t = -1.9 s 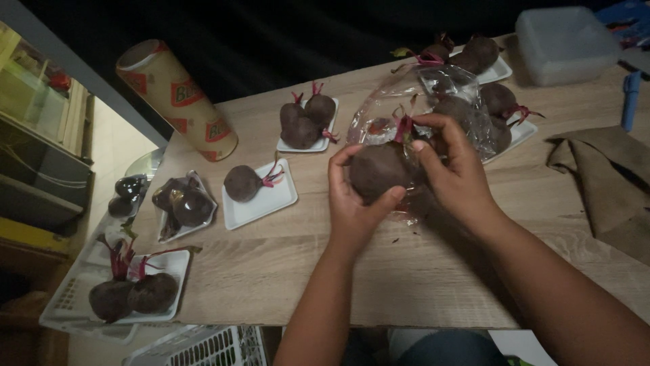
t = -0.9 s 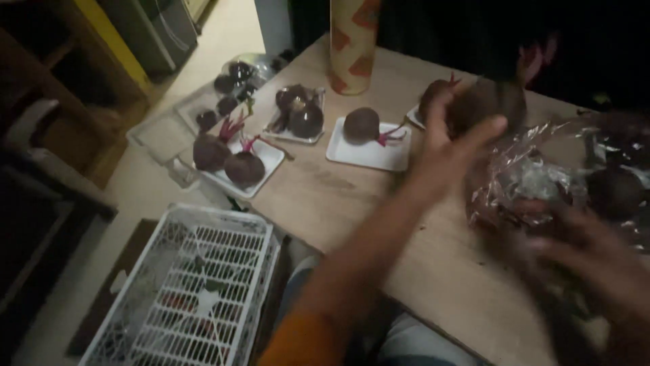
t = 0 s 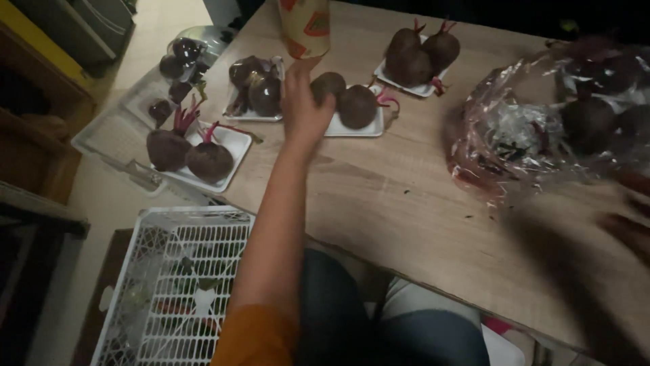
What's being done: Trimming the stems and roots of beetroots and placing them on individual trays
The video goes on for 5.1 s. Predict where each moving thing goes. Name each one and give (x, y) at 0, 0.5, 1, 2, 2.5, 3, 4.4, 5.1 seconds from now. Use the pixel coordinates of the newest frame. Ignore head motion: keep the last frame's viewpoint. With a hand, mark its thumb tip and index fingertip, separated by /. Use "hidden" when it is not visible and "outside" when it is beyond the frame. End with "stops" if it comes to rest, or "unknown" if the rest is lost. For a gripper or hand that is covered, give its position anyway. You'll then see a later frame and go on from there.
large beetroot with pink stems: (327, 90) (332, 95) (392, 43) (462, 107) (472, 114) (475, 113) (465, 116) (460, 114)
green-handled knife: hidden hidden hidden (577, 109) (563, 126) (560, 115) (552, 105) (543, 114)
small beetroot with short pink stems: (356, 107) (400, 91) stops
left hand: (328, 97)/(318, 62) (339, 115)/(325, 75) (398, 40)/(381, 32) (439, 88)/(469, 87) (449, 103)/(477, 100) (449, 90)/(485, 112) (431, 86)/(494, 106) (426, 81)/(497, 110)

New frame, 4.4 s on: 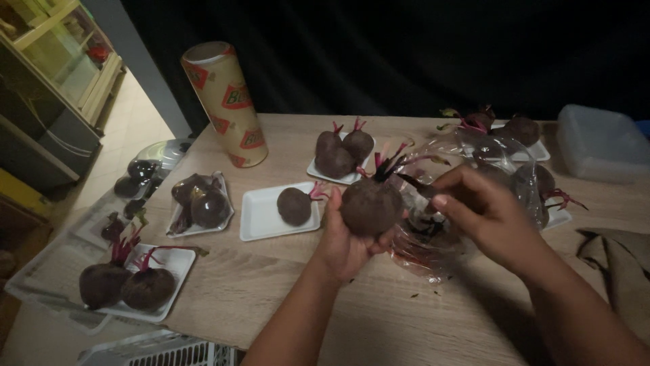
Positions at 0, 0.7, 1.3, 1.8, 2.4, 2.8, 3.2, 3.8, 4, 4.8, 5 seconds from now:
green-handled knife: (429, 191) (423, 200) (420, 203) (419, 205) (426, 205) (423, 205) (420, 208) (418, 206) (436, 200) (426, 200) (428, 195)
left hand: (335, 187)/(394, 194) (329, 184)/(393, 198) (334, 186)/(393, 198) (335, 187)/(394, 202) (332, 187)/(393, 200) (330, 185)/(392, 202) (333, 186)/(392, 201) (335, 188)/(390, 197) (345, 200)/(374, 184) (364, 215)/(363, 176) (344, 196)/(377, 184)
right hand: (435, 203)/(433, 198) (436, 205)/(430, 208) (430, 206)/(424, 210) (430, 211)/(424, 210) (440, 213)/(430, 208) (436, 213)/(429, 210) (430, 217)/(424, 211) (433, 214)/(425, 208) (449, 214)/(440, 207) (434, 215)/(433, 201) (441, 207)/(435, 200)

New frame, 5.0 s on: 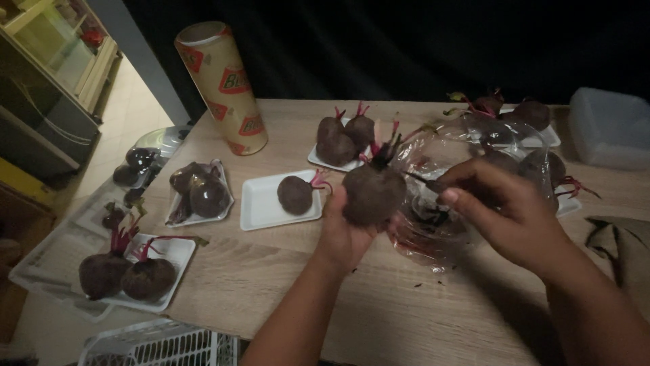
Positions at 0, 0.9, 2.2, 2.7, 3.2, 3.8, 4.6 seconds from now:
large beetroot with pink stems: (374, 193) (370, 205) (373, 209) (375, 212) (380, 215) stops
green-handled knife: (433, 185) (423, 194) (422, 195) (420, 196) (435, 206) (445, 209) (444, 202)
left hand: (345, 186)/(379, 173) (336, 178)/(403, 199) (343, 185)/(388, 188) (333, 190)/(396, 199) (352, 205)/(391, 188) (353, 208)/(390, 192) (359, 198)/(400, 197)
right hand: (447, 198)/(440, 190) (432, 206)/(430, 193) (426, 206)/(431, 191) (423, 215)/(410, 184) (422, 217)/(410, 192) (422, 217)/(411, 191) (424, 210)/(414, 187)

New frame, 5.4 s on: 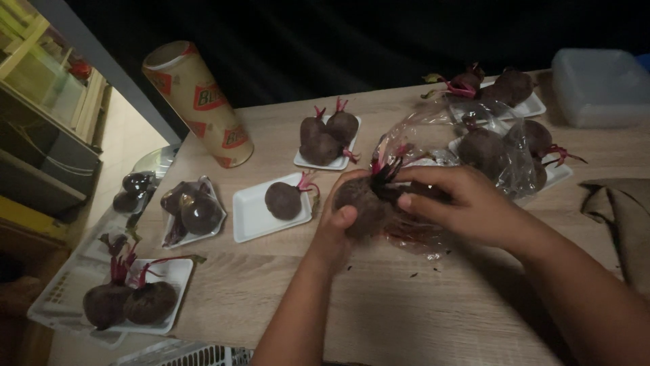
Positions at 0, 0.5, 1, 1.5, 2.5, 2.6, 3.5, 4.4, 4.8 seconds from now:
large beetroot with pink stems: (363, 206) (363, 200) (366, 200) (371, 201) (375, 198) (374, 199) (369, 209) (374, 212) (375, 212)
green-handled knife: (416, 190) (417, 188) (417, 186) (421, 185) (447, 157) (454, 165) (414, 189) (425, 190) (425, 189)
left hand: (350, 208)/(368, 174) (377, 218)/(355, 171) (395, 221)/(354, 172) (392, 218)/(364, 176) (388, 207)/(366, 178) (374, 204)/(361, 180) (337, 195)/(392, 196) (347, 199)/(398, 207) (349, 200)/(395, 201)
right hand: (402, 204)/(385, 183) (402, 198)/(388, 177) (403, 195)/(390, 176) (402, 196)/(392, 178) (440, 172)/(456, 146) (453, 177)/(471, 147) (416, 196)/(410, 196) (407, 200)/(394, 180) (405, 199)/(394, 180)

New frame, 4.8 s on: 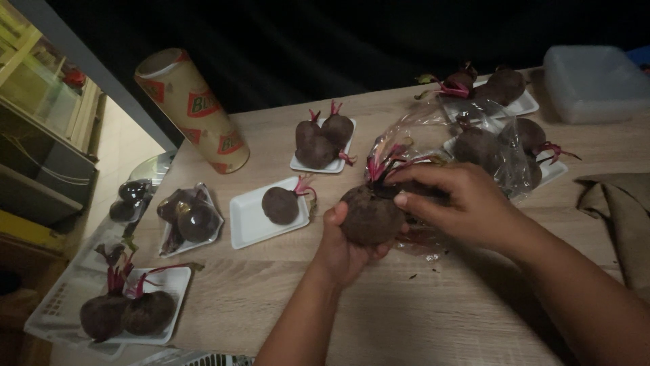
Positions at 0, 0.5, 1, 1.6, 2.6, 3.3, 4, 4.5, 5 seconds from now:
large beetroot with pink stems: (370, 213) (374, 214) (378, 208) (370, 204) (363, 194) (360, 193) (360, 196) (360, 198) (361, 203)
green-handled knife: (418, 189) (419, 190) (428, 180) (434, 163) (411, 197) (421, 185) (419, 186) (444, 198) (415, 185)
left hand: (343, 202)/(389, 202) (343, 196)/(395, 204) (343, 190)/(397, 201) (346, 199)/(372, 188) (384, 215)/(345, 168) (369, 209)/(343, 168) (359, 212)/(351, 174) (359, 214)/(348, 174) (337, 207)/(375, 194)
right hand: (399, 200)/(388, 181) (398, 201)/(390, 186) (408, 191)/(402, 171) (437, 174)/(441, 162) (421, 211)/(425, 201) (430, 203)/(440, 177) (427, 206)/(431, 177) (455, 210)/(456, 185) (421, 190)/(393, 163)

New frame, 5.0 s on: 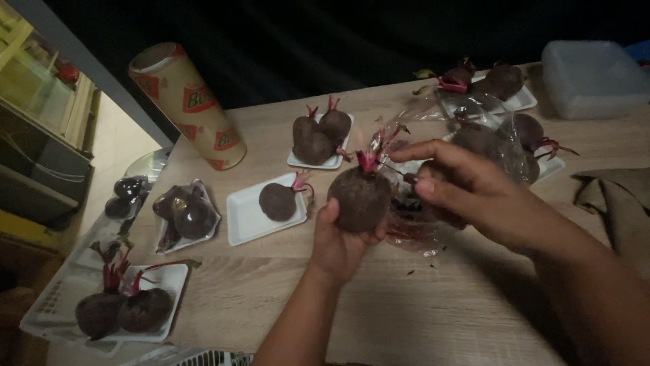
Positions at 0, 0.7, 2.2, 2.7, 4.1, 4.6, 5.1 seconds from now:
large beetroot with pink stems: (360, 199) (363, 196) (373, 198) (343, 208) (344, 185) (348, 187) (242, 175)
green-handled knife: (414, 180) (421, 194) (447, 161) (449, 166) (455, 146) (457, 146) hidden
left hand: (335, 203)/(373, 190) (347, 197)/(376, 189) (352, 200)/(389, 190) (305, 193)/(374, 188) (377, 201)/(316, 166) (375, 201)/(326, 171) (272, 169)/(217, 177)
right hand: (420, 185)/(392, 159) (412, 185)/(384, 155) (437, 147)/(429, 123) (451, 179)/(452, 157) (462, 160)/(453, 142) (462, 162)/(453, 145) (413, 223)/(406, 199)

